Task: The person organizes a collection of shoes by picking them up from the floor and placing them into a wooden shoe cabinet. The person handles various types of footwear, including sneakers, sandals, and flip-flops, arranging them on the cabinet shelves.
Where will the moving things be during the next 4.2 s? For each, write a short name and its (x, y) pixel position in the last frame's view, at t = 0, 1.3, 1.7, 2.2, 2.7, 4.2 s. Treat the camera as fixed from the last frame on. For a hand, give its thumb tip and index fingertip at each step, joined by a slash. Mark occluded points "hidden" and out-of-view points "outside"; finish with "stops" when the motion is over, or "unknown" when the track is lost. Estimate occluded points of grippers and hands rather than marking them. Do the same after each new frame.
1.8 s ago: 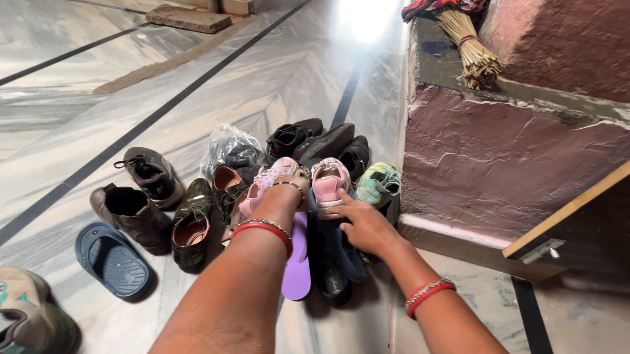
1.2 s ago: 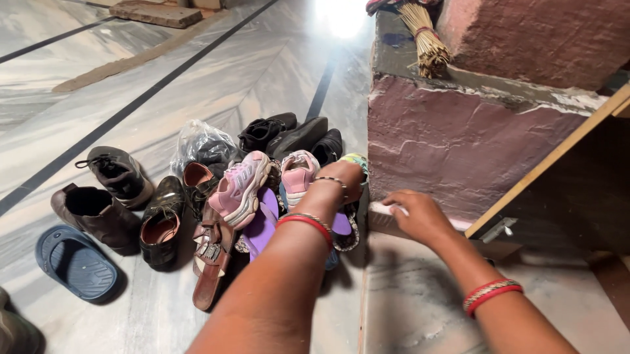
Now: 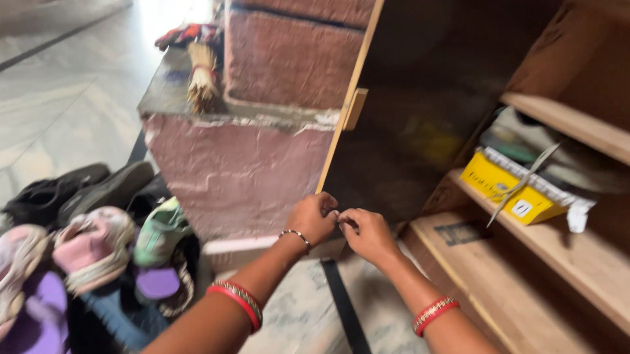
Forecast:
white patterned shoebox lid: (532, 180) (534, 181) (526, 179) (568, 196) (623, 224) (572, 191)
left hand: (335, 213)/(333, 205) (425, 227)/(427, 225) (409, 233)/(413, 232) (394, 225)/(397, 223) (395, 232)/(398, 230) (380, 240)/(383, 238)
right hand: (343, 223)/(340, 217) (543, 208)/(566, 196) (556, 202)/(561, 201) (589, 225)/(589, 225) outside (602, 179)/(600, 189)

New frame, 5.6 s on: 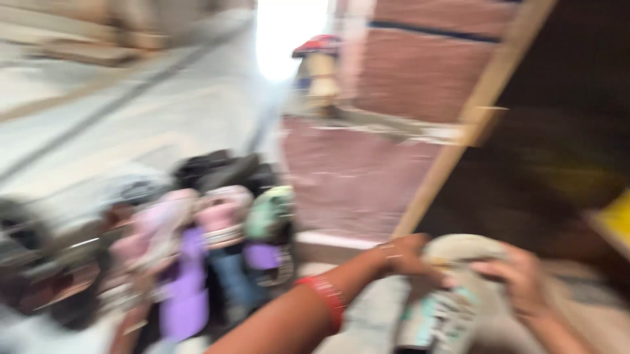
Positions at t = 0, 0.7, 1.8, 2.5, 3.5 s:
beige lace-up sneaker: (455, 295) (102, 315) outside hidden hidden
left hand: (446, 287)/(428, 254) (103, 282)/(114, 263) (287, 213)/(285, 206) (626, 254)/(621, 256) (600, 302)/(596, 304)
right hand: (484, 267)/(471, 254) (209, 251)/(213, 249) (306, 231)/(305, 234) outside outside

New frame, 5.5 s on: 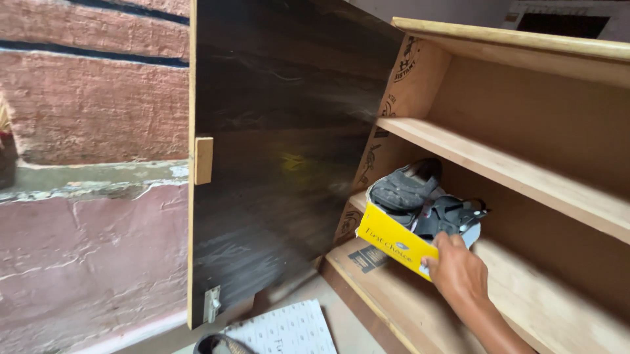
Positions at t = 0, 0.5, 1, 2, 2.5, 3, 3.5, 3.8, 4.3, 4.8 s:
yellow shoebox: (408, 236) (368, 311) outside outside stops
dark grey flat shoe: (224, 346) outside outside outside outside outside hidden hidden hidden hidden
dark grey flat shoe: (404, 189) (338, 267) outside outside outside hidden hidden hidden hidden hidden
black strap sandal: hidden (355, 331) outside outside stops
black strap sandal: (451, 216) (402, 275) outside outside stops
right hand: (425, 260)/(439, 249) outside/(416, 348) outside outside/(290, 352) outside outside outside outside (303, 332)/(312, 317) outside/(355, 343)

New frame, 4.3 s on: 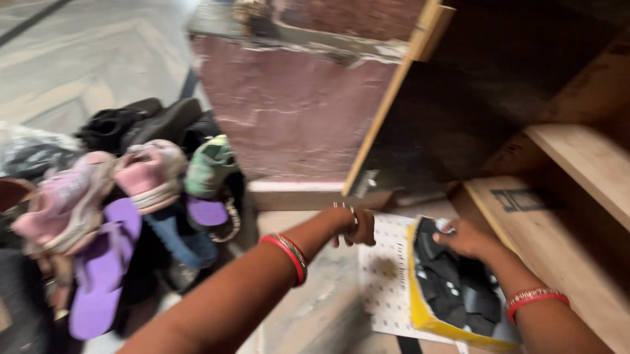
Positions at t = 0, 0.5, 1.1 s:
black strap sandal: (438, 275) (438, 275) (470, 277)
left hand: (375, 244)/(364, 246) (435, 281)/(426, 256) (455, 259)/(456, 252)
right hand: (434, 239)/(443, 231) (479, 304)/(483, 267) (509, 281)/(501, 275)

